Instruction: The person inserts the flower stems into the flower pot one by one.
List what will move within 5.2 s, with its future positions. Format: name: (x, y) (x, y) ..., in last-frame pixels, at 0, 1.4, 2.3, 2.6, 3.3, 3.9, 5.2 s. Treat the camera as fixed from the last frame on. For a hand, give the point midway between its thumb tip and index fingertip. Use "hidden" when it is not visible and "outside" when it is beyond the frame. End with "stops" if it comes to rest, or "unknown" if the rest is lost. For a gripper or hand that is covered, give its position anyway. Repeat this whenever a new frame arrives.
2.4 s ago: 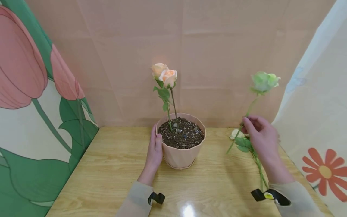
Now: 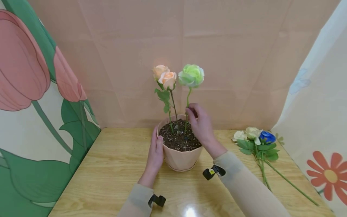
right hand: (193, 110) (191, 115) (191, 116) (191, 116) (196, 112) (219, 113) (268, 138)

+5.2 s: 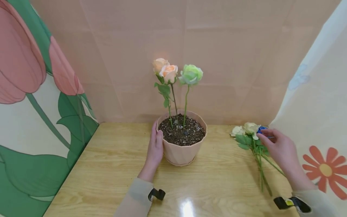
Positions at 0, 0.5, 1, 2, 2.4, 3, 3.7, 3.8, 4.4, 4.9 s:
blue rose: (262, 130) (262, 130) (262, 130) (262, 130) (262, 130) (264, 134) (276, 119) (276, 116) (274, 95) (272, 72)
right hand: (266, 133) (270, 144) (270, 151) (267, 158) (267, 158) (269, 161) (274, 151) (273, 149) (263, 134) (255, 118)

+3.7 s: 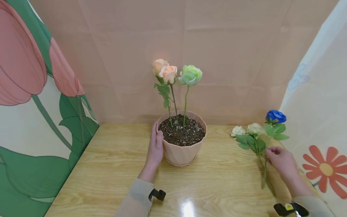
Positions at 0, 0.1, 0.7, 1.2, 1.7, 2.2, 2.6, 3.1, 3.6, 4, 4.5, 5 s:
blue rose: (275, 119) (275, 116) (273, 95) (271, 72) (267, 51) (252, 43) (231, 48) (217, 57) (209, 62) (211, 64) (209, 70) (207, 73)
right hand: (274, 150) (273, 149) (263, 134) (254, 118) (241, 103) (224, 96) (212, 96) (204, 100) (200, 104) (200, 106) (199, 110) (197, 112)

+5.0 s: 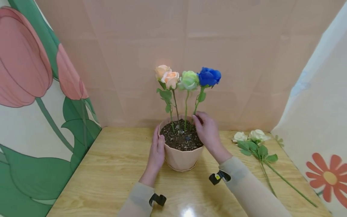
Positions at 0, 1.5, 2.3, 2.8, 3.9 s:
right hand: (199, 117) (200, 117) (214, 119) (229, 123) (260, 134)

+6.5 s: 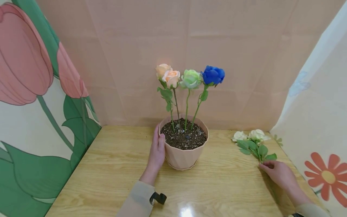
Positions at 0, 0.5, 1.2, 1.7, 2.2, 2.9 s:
large cream rose: (258, 136) (258, 136) (254, 119) (252, 100) (250, 82) (247, 58)
right hand: (268, 164) (269, 164) (266, 151) (262, 141) (254, 131) (237, 117)

